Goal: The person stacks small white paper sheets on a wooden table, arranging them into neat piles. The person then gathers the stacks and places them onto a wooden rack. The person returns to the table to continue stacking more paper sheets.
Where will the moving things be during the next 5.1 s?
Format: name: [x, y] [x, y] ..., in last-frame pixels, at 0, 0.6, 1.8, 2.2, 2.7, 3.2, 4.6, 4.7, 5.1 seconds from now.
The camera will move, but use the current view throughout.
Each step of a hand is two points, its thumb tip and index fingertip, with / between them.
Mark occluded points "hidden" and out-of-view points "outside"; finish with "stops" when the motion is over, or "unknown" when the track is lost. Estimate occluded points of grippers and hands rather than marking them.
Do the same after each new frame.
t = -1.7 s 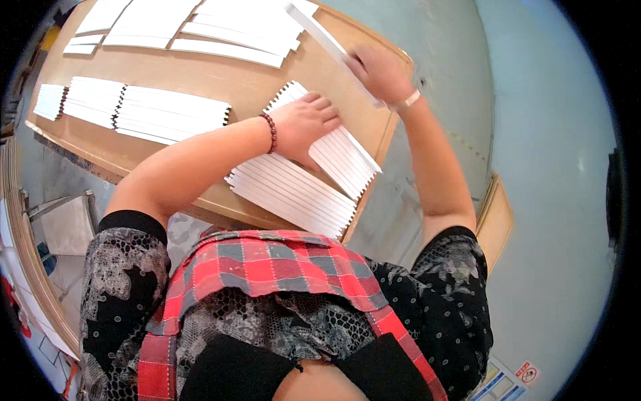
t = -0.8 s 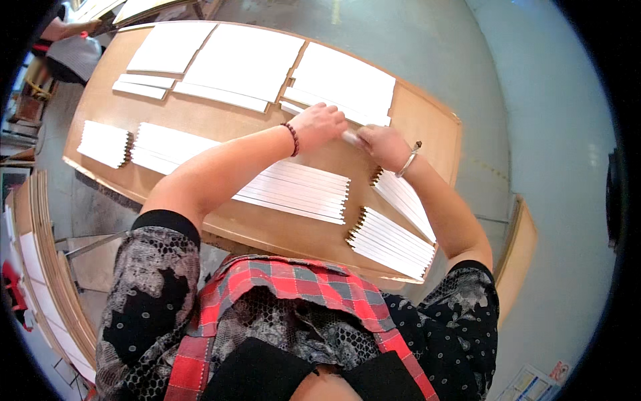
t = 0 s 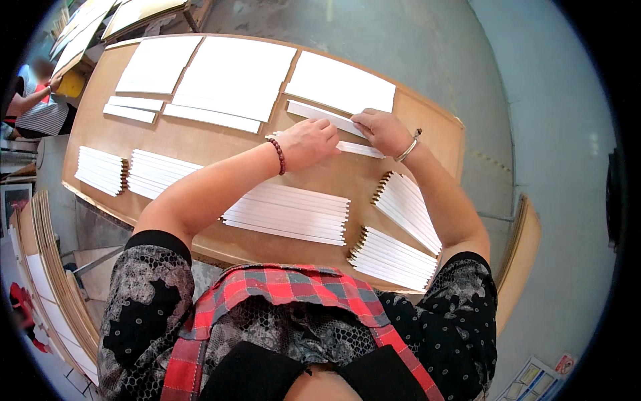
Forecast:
bundle of notched white strips: [339, 90] [334, 145] [338, 126] [348, 128] [171, 83] [215, 139] [213, 149] stops
bundle of notched white strips: [233, 81] [233, 81] [233, 81] [233, 81] [233, 81] [233, 81] [233, 81] [233, 81] [244, 89]
left hand: [332, 157]/[330, 143] [340, 156]/[334, 126] [345, 143]/[348, 94] [342, 154]/[346, 112] [163, 108]/[151, 68] [206, 157]/[211, 117] [220, 104]/[226, 76] [229, 98]/[230, 80] [232, 96]/[229, 77]
right hand: [357, 124]/[355, 124] [355, 130]/[353, 121] [363, 96]/[369, 94] [384, 68]/[380, 69] [173, 198]/[181, 144] [169, 216]/[168, 177] [264, 97]/[271, 79] [265, 111]/[269, 95] [263, 78]/[265, 69]

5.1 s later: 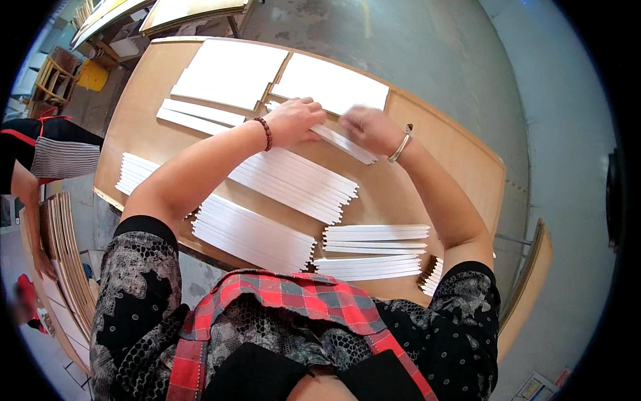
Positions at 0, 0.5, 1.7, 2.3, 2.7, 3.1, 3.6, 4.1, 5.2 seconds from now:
bundle of notched white strips: [327, 133] [329, 123] [332, 81] [174, 142] [181, 145] [183, 145] [182, 147] [184, 142] [184, 142]
bundle of notched white strips: [230, 73] [230, 73] [230, 73] [230, 73] [230, 73] [230, 73] [230, 73] [230, 73] [234, 107]
left hand: [318, 137]/[318, 121] [327, 130]/[328, 108] [325, 103]/[325, 69] [170, 158]/[178, 127] [183, 161]/[192, 130] [188, 162]/[199, 124] [187, 164]/[199, 124] [189, 150]/[202, 111] [234, 114]/[240, 97]
right hand: [347, 127]/[347, 120] [347, 117]/[347, 110] [387, 76]/[385, 75] [228, 133]/[231, 116] [214, 130]/[218, 120] [219, 121]/[221, 113] [237, 108]/[236, 98] [262, 98]/[269, 96] [262, 103]/[265, 100]

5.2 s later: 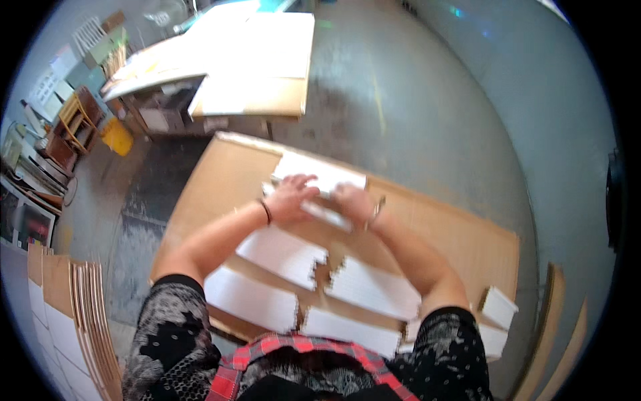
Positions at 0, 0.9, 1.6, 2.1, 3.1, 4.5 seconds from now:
bundle of notched white strips: [311, 206] [318, 199] [298, 179] [86, 304] [64, 345] hidden
left hand: [311, 213]/[317, 195] [315, 209]/[316, 185] [309, 198]/[302, 166] [107, 324]/[82, 296] [113, 395]/[109, 398] [134, 388]/[127, 378]
right hand: [338, 203]/[340, 198] [344, 184]/[346, 181] [328, 192]/[330, 171] [115, 302]/[87, 274] [63, 347]/[60, 333] [194, 392]/[197, 386]

